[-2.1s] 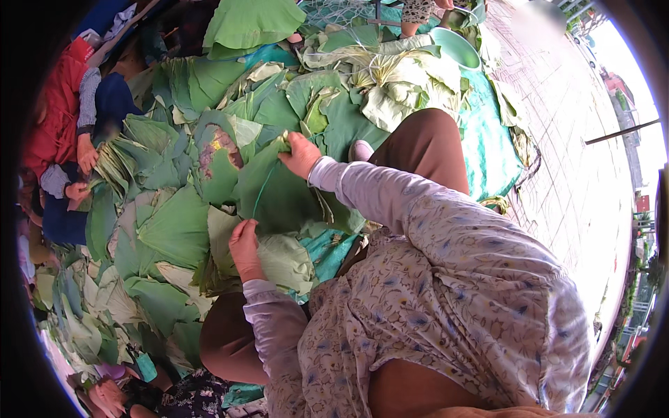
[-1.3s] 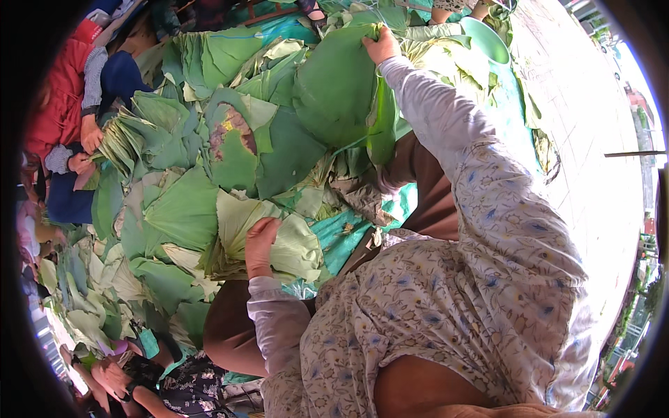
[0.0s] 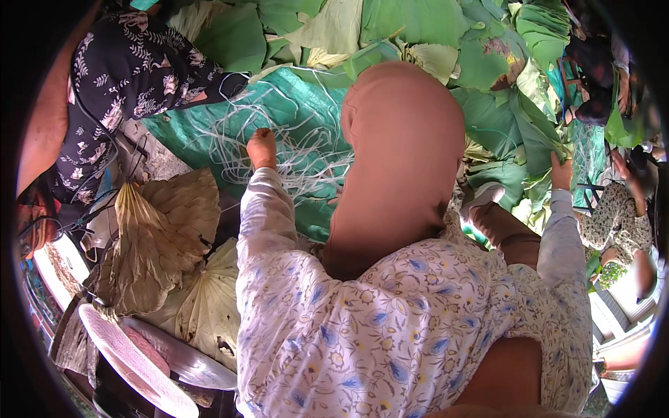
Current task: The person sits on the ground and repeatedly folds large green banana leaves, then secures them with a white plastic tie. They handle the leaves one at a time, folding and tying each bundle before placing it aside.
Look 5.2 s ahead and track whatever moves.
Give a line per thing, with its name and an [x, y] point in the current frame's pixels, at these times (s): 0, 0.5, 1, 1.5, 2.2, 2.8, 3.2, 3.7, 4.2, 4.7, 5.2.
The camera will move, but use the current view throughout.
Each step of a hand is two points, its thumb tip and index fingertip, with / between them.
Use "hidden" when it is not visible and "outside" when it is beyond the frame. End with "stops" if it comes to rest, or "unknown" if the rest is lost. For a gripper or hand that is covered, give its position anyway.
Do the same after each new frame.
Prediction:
bundle of folded green leaves: [535, 136] [561, 143] [562, 148] [573, 164] [537, 168] [533, 145] [524, 124] [525, 122] [518, 122] [516, 136] [524, 133]
white plastic tie: hidden [278, 95] [289, 87] hidden [538, 168] [518, 107] [501, 83] hidden hidden hidden hidden
left hand: [268, 133]/[268, 131] [290, 99]/[283, 105] [293, 94]/[293, 97] unknown
right hand: [553, 151]/[561, 146] [597, 161]/[603, 161] [596, 172]/[601, 169] [601, 203]/[603, 205] [620, 213]/[628, 216] [553, 122]/[553, 128] [504, 108]/[511, 94] [500, 112]/[510, 99] [483, 115]/[489, 92] [517, 168]/[510, 170] [507, 155]/[505, 149]

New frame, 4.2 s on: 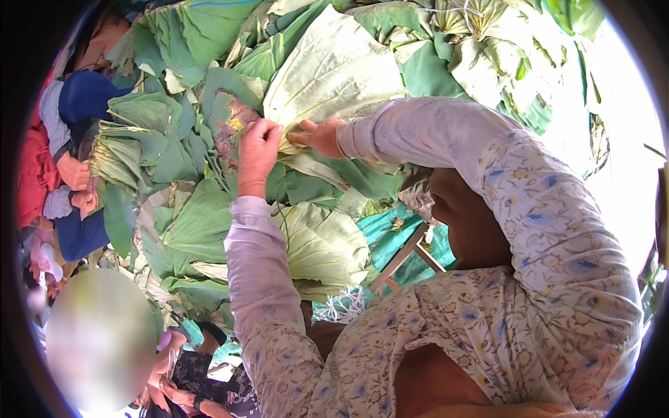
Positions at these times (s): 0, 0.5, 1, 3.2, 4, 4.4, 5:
bundle of folded green leaves: [329, 96] [350, 102] [344, 92] [361, 100] [368, 100] [366, 103] [373, 100]
left hand: [277, 129]/[274, 130] [294, 125]/[289, 126] [319, 119]/[309, 123] [369, 105]/[368, 99] [360, 103]/[362, 98] [366, 111]/[363, 100] [371, 107]/[371, 99]
right hand: [320, 151]/[290, 138] [409, 80]/[412, 87] [374, 135]/[367, 130] [378, 105]/[382, 103] [372, 106]/[366, 104] stops

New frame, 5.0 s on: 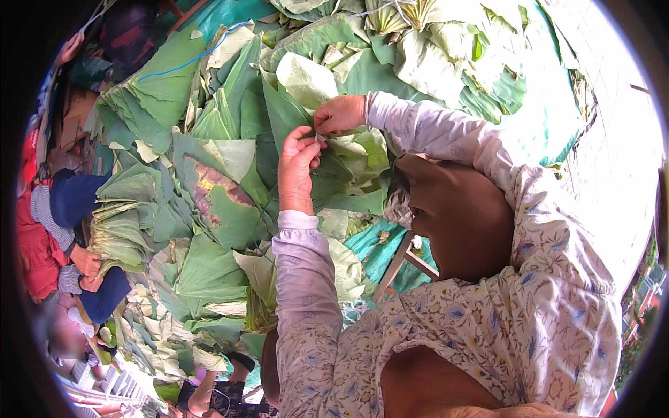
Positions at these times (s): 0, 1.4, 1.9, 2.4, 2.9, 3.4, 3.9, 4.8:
white plastic tie: [317, 137] [323, 131] [301, 127] [302, 128] [307, 117] [311, 130] [315, 135] [332, 136]
left hand: [318, 142]/[318, 132] [315, 123]/[315, 121] [323, 128]/[321, 124] [318, 130]/[312, 128] [322, 136]/[319, 123] [316, 136]/[315, 133] [313, 139]/[309, 132] [308, 161]/[301, 155]
right hand: [319, 136]/[320, 135] [334, 134]/[341, 129] [309, 101]/[302, 111] [326, 133]/[325, 127] [325, 135]/[327, 128] [322, 134]/[321, 130] [324, 132]/[321, 130] [329, 130]/[341, 122]

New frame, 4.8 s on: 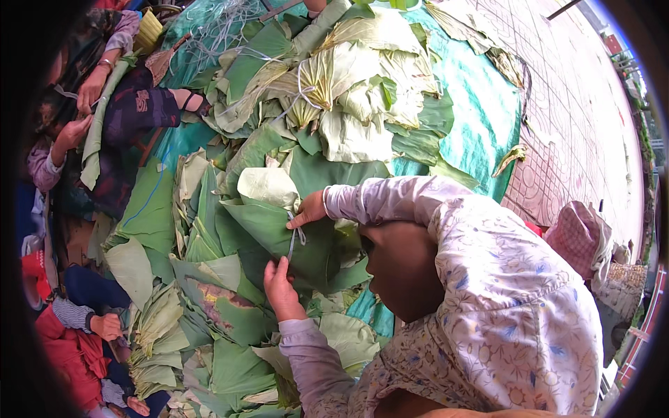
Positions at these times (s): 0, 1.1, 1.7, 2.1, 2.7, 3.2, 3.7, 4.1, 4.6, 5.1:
bundle of folded green leaves: [284, 225] [314, 209] stops
stack of pale folded leaves: [337, 347] [337, 347] [311, 352] [309, 350] [314, 355] [320, 362] [323, 343] [323, 343] [326, 347] [324, 349]
small knife: hidden hidden hidden hidden [300, 402] [296, 404] [288, 384] stops
left hand: [283, 259]/[278, 255] outside [301, 414]/[302, 408] [298, 390]/[298, 383] [296, 407]/[294, 402] [303, 411]/[306, 408] [308, 391]/[308, 388] stops
right hand: [288, 230]/[299, 217] [275, 276]/[270, 266] [308, 369]/[292, 365] [297, 361]/[287, 360] [309, 354]/[306, 347] [284, 358]/[282, 351] [286, 336]/[281, 328] [295, 347]/[290, 338] [298, 351]/[290, 330] [309, 359]/[282, 336]

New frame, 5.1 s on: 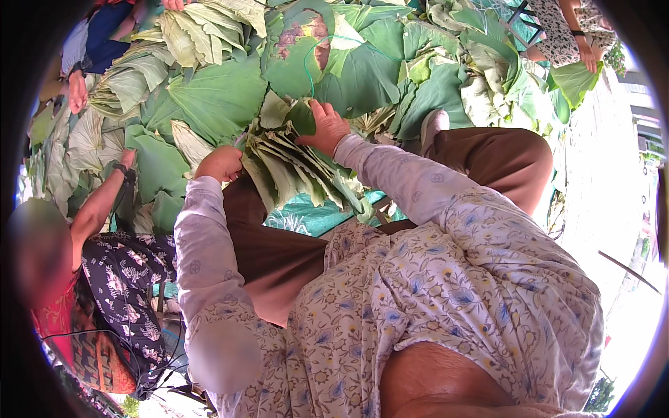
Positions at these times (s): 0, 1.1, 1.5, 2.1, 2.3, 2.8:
right hand: [300, 140]/[317, 101] [310, 95]/[316, 94] [296, 130]/[299, 125] [292, 129]/[298, 123] [313, 101]/[322, 98] [277, 145]/[293, 138]

